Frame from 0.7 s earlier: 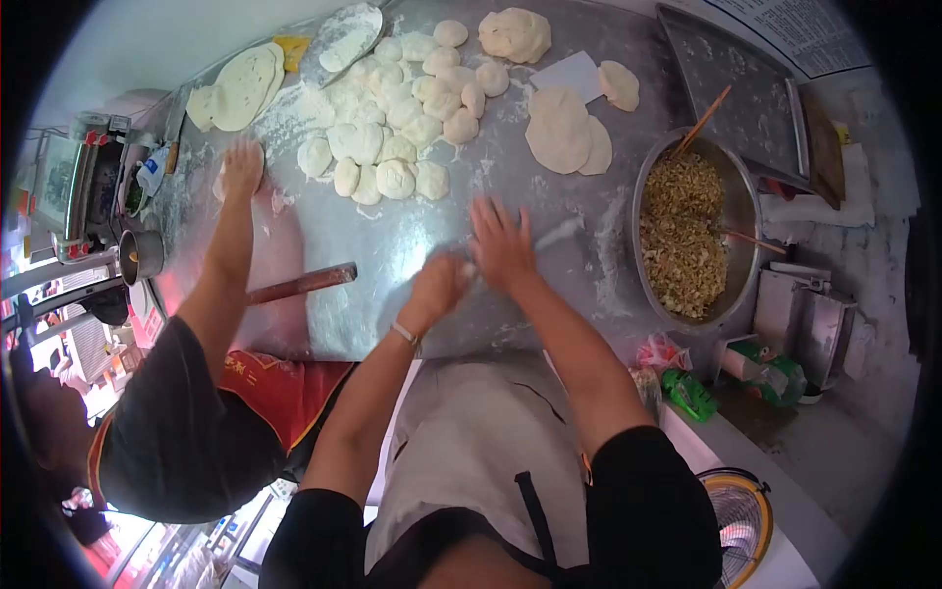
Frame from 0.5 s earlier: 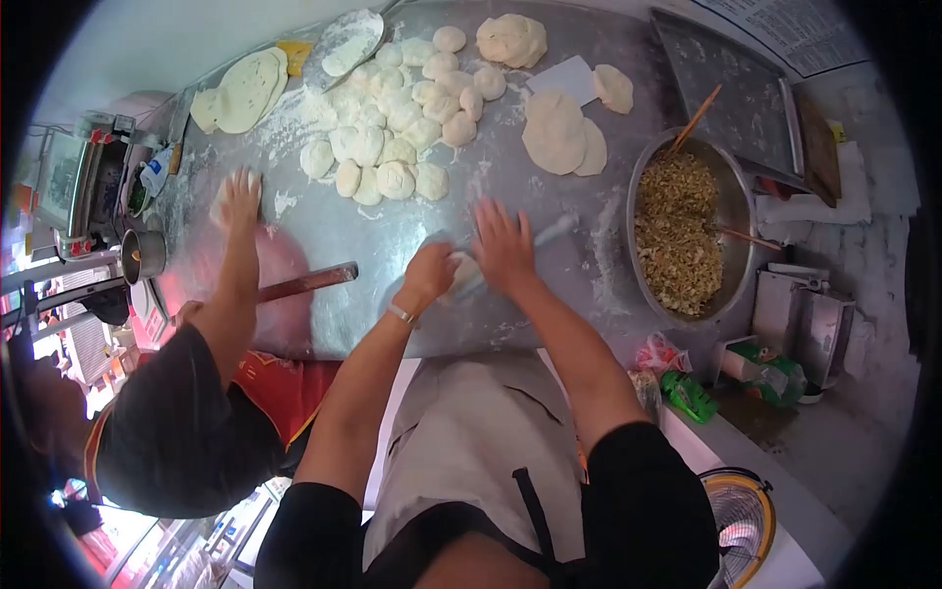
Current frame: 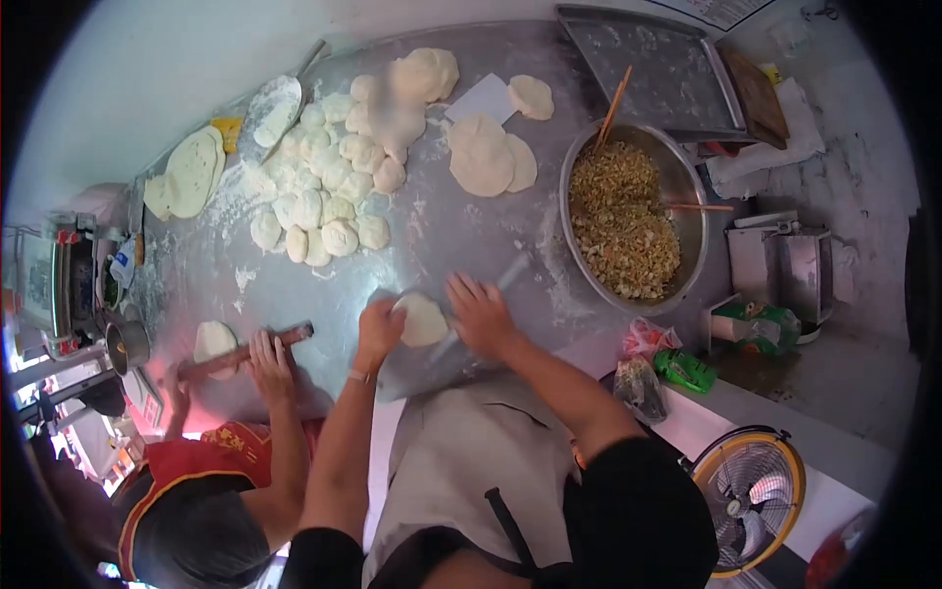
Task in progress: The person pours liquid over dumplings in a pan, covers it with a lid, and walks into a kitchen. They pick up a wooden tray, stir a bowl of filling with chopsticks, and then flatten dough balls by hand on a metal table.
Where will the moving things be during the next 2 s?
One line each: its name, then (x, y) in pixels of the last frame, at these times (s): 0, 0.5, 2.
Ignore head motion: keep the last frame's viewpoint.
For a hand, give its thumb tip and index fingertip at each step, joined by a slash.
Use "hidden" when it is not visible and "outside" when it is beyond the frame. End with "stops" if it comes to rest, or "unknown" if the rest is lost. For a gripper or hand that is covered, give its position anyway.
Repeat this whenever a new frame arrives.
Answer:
left hand: (403, 309)/(402, 310) (409, 320)/(409, 311) (429, 284)/(426, 273)
right hand: (446, 311)/(445, 276) (451, 319)/(451, 285) (470, 351)/(463, 317)

